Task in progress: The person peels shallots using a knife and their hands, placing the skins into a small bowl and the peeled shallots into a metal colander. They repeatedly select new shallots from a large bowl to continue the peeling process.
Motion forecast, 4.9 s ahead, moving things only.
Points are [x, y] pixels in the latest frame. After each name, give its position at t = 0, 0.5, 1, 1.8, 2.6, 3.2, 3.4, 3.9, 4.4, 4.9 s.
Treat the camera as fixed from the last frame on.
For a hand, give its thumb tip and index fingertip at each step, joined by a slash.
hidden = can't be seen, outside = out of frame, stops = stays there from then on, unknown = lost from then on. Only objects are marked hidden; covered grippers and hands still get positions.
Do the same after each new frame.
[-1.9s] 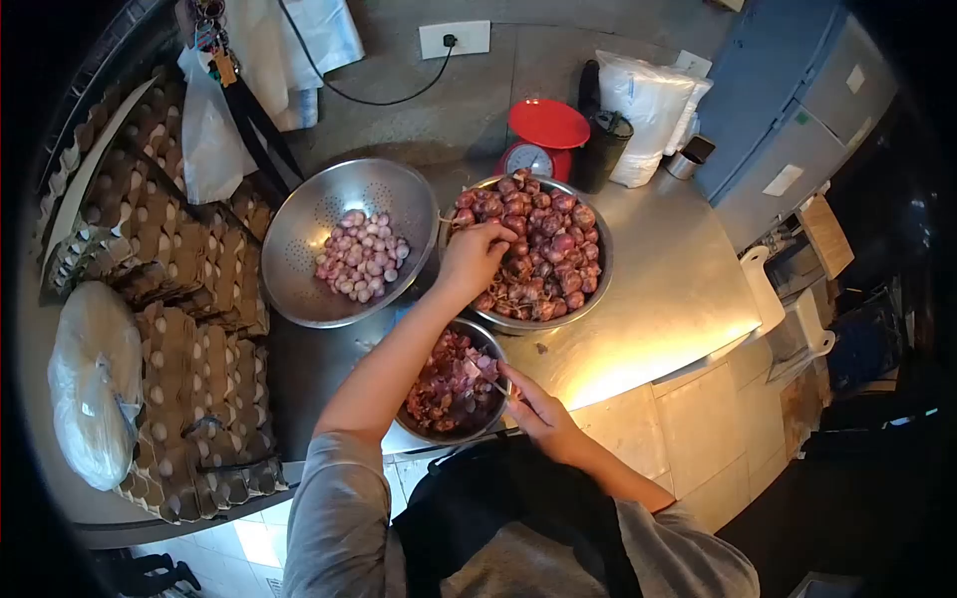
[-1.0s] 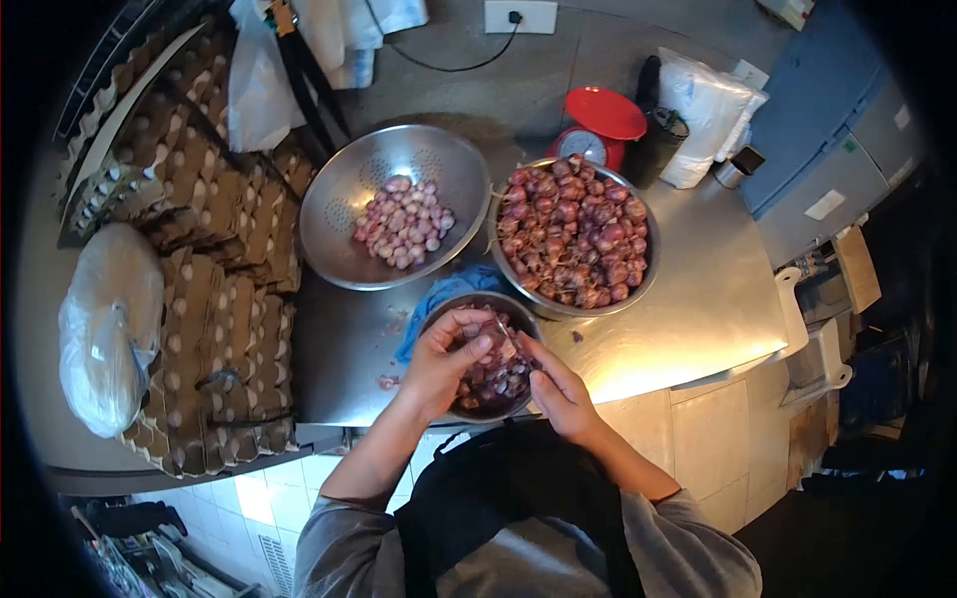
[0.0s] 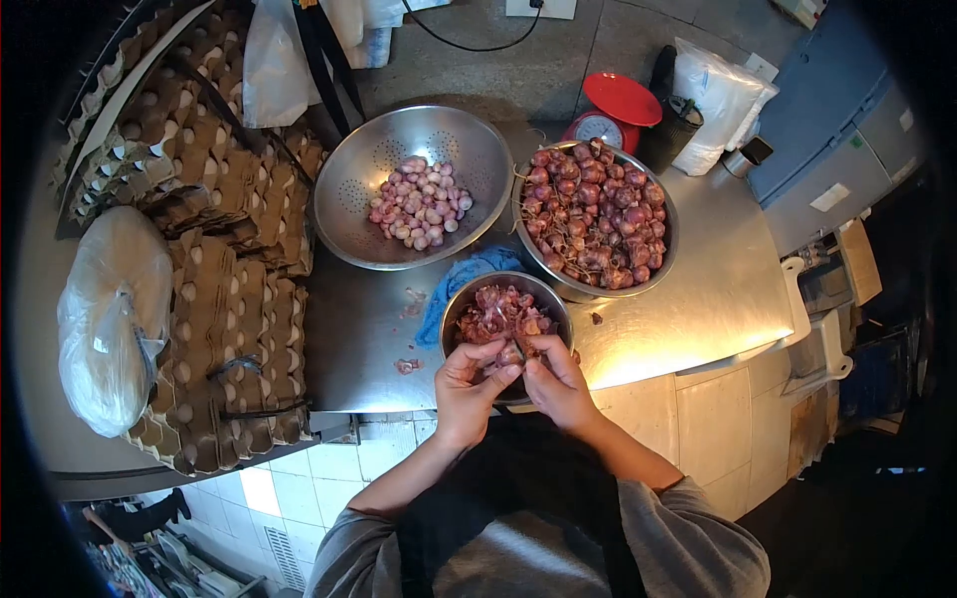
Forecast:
small paring knife: [520, 351] [542, 327] [550, 306] [552, 332] [528, 345] [538, 330] [549, 327] [571, 319] [531, 337] [535, 331]
small shallot: [508, 356] [529, 339] [529, 343] [528, 357] [513, 348] [524, 337] stops
left hand: [511, 369]/[500, 343] [534, 342]/[528, 317] [518, 351]/[516, 331] [527, 368]/[511, 344] [524, 346]/[509, 333] [526, 343]/[512, 327] [517, 342]/[511, 318] [504, 341]/[513, 324] [515, 339]/[513, 312] [519, 345]/[516, 319]
right hand: [529, 366]/[522, 352] [560, 345]/[548, 335] [571, 331]/[551, 300] [574, 354]/[551, 331] [555, 370]/[544, 328] [562, 360]/[545, 328] [575, 348]/[546, 329] [585, 323]/[563, 304] [560, 367]/[549, 324] [561, 363]/[551, 323]

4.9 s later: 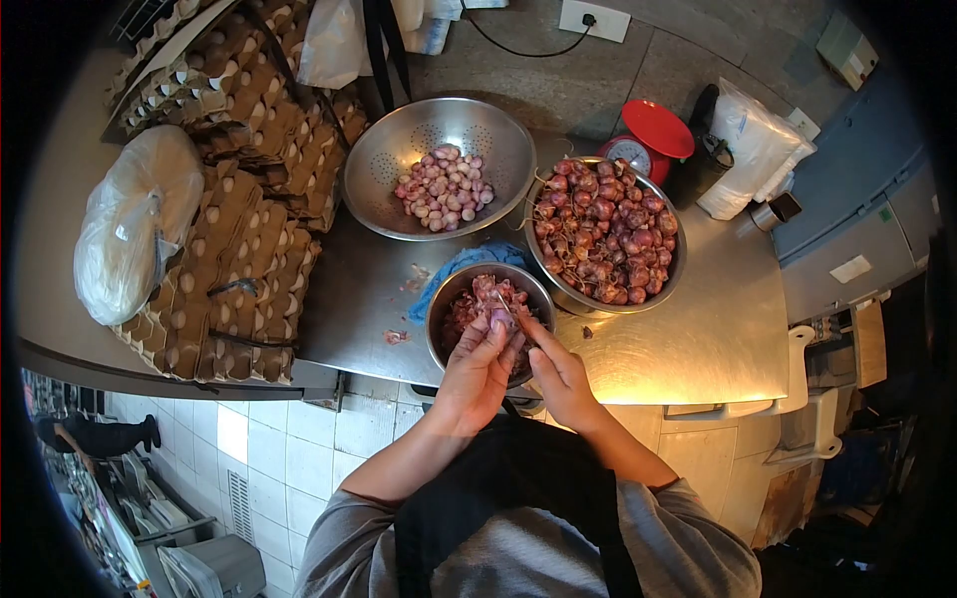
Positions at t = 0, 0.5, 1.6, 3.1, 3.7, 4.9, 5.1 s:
small paring knife: [513, 317] [507, 323] [540, 303] [529, 301] [516, 314] [508, 355] [514, 327]
small shallot: [499, 320] [498, 324] [509, 325] [495, 316] [497, 331] [485, 354] [517, 365]
left hand: [495, 327]/[499, 303] [499, 327]/[505, 306] [511, 336]/[503, 307] [490, 324]/[491, 302] [507, 342]/[490, 325] [504, 364]/[489, 340] [520, 378]/[509, 352]
right hand: [531, 354]/[530, 313] [528, 356]/[529, 312] [547, 331]/[539, 304] [541, 337]/[533, 301] [530, 360]/[522, 327] [531, 382]/[524, 340] [541, 364]/[536, 329]

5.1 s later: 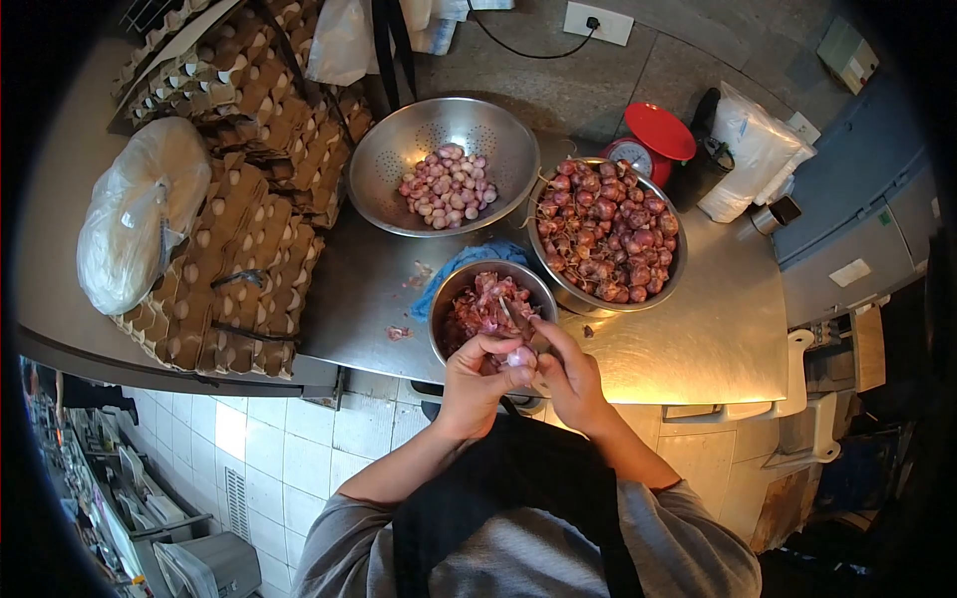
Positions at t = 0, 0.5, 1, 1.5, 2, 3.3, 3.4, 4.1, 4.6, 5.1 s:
small paring knife: [517, 321] [521, 313] [517, 312] [537, 303] [520, 308] [526, 301] [523, 303] [562, 325] [595, 317] [488, 321]
small shallot: [520, 359] [504, 320] [507, 323] [508, 324] [502, 311] [472, 305] [454, 276] hidden hidden hidden
larger shallot: hidden hidden hidden hidden hidden hidden hidden hidden [569, 216] [472, 324]
left hand: [523, 371]/[512, 345] [499, 332]/[500, 308] [509, 338]/[502, 316] [510, 337]/[489, 308] [492, 318]/[498, 294] [469, 307]/[473, 289] [461, 279]/[457, 264] [612, 216]/[610, 198] [587, 215]/[579, 207] [451, 315]/[468, 307]
right hand: [543, 358]/[539, 324] [541, 352]/[534, 316] [540, 350]/[533, 314] [550, 332]/[538, 303] [535, 348]/[528, 306] [543, 340]/[533, 314] [538, 343]/[528, 324] [581, 368]/[569, 339] [606, 352]/[593, 324] [515, 360]/[505, 318]

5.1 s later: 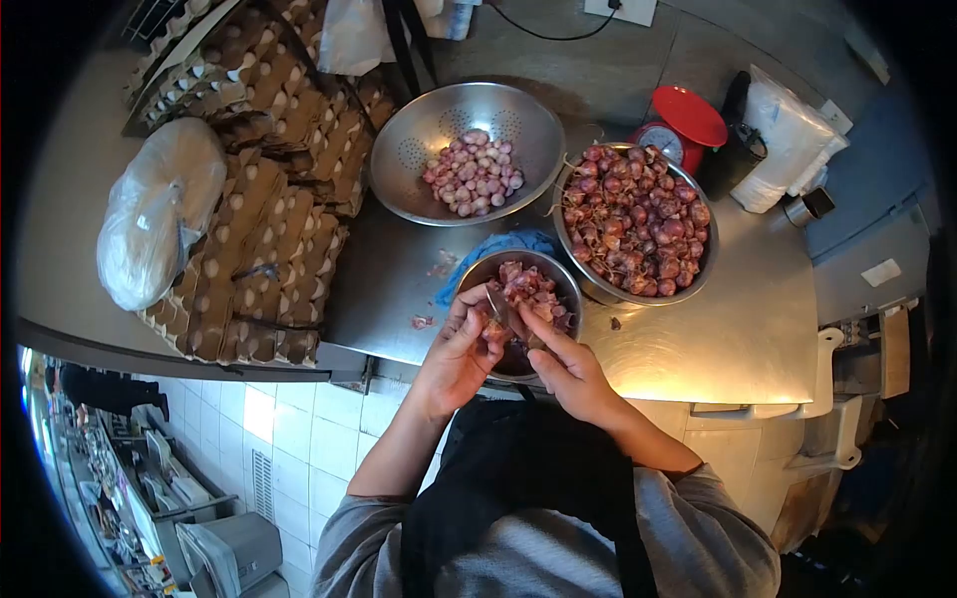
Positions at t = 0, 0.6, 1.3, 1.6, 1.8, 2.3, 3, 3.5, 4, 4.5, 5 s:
small paring knife: [507, 315] [506, 343] [495, 320] [508, 299] [545, 289] [538, 319] [545, 291] [506, 313] [546, 297] [507, 312] [506, 307]
larger shallot: [490, 318] [486, 312] [501, 333] [506, 330] [493, 324] [515, 320] [501, 308] [491, 315] [499, 318] [489, 309] [494, 310]
left hand: [468, 309]/[487, 301] [469, 316]/[478, 295] [504, 344]/[487, 321] [507, 344]/[495, 323] [499, 337]/[502, 312] [515, 329]/[511, 300] [482, 307]/[493, 287] [490, 320]/[484, 299] [483, 321]/[485, 294] [492, 318]/[493, 301] [493, 319]/[492, 301]
right hand: [533, 356]/[524, 312] [533, 374]/[526, 327] [521, 355]/[523, 329] [530, 343]/[522, 337] [556, 322]/[550, 314] [542, 340]/[535, 320] [555, 319]/[553, 279] [532, 347]/[527, 303] [556, 324]/[548, 295] [533, 348]/[527, 309] [532, 343]/[525, 308]

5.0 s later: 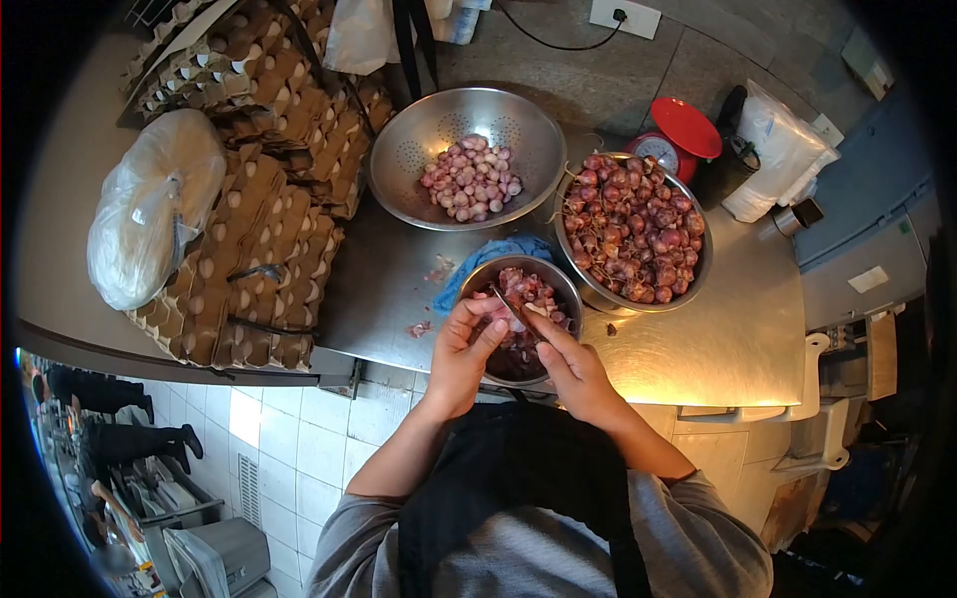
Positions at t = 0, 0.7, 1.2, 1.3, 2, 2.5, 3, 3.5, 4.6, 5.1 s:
small paring knife: [514, 312] [517, 316] [546, 302] [546, 306] [522, 317] [545, 311] [514, 322] [517, 315] [547, 304] [533, 311]
larger shallot: [502, 315] [506, 323] [504, 324] [503, 321] [511, 321] [519, 327] [501, 326] [510, 328] stops
right hand: [540, 349]/[532, 314] [540, 349]/[530, 318] [561, 330]/[554, 301] [559, 337]/[551, 309] [544, 356]/[538, 318] [558, 336]/[552, 304] [542, 358]/[536, 318] [545, 351]/[540, 315] [562, 329]/[557, 291] [551, 348]/[536, 319]

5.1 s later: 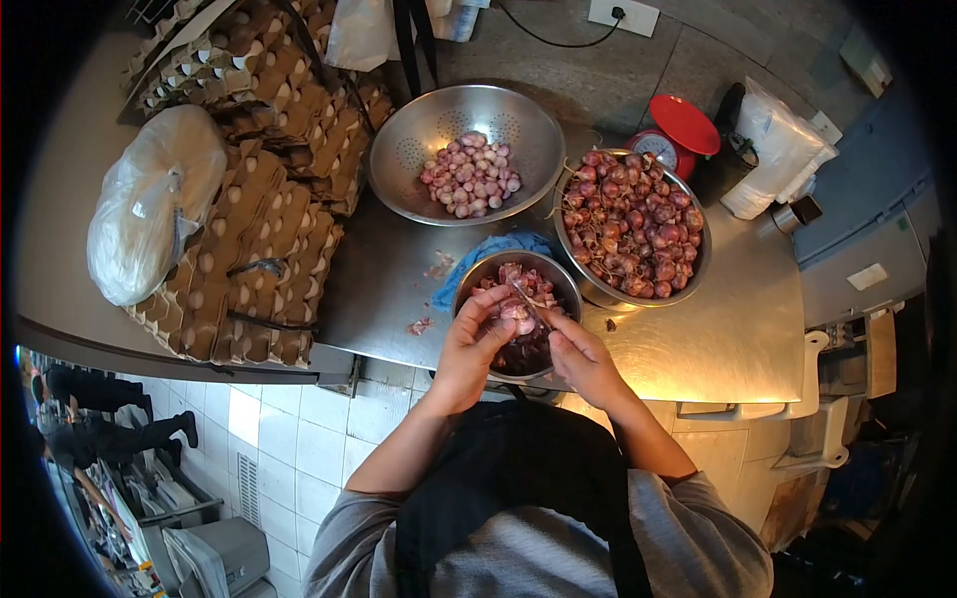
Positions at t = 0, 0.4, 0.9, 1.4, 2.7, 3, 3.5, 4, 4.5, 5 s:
small paring knife: [532, 305] [536, 303] [542, 299] [516, 328] [532, 300] [535, 296] [544, 290] [531, 317] [519, 324] [543, 307]
left hand: [512, 322]/[511, 294] [511, 321]/[510, 292] [490, 310]/[503, 295] [502, 320]/[503, 292] [521, 333]/[508, 301] [512, 321]/[509, 293] [503, 321]/[503, 290] [505, 322]/[505, 307] [519, 342]/[496, 298] [521, 349]/[503, 306]
right hand: [551, 342]/[536, 313] [557, 336]/[541, 310] [558, 335]/[551, 301] [541, 356]/[534, 313] [550, 333]/[537, 315] [555, 325]/[540, 311] [557, 320]/[557, 279] [550, 347]/[539, 311] [541, 357]/[537, 315] [556, 334]/[548, 312]

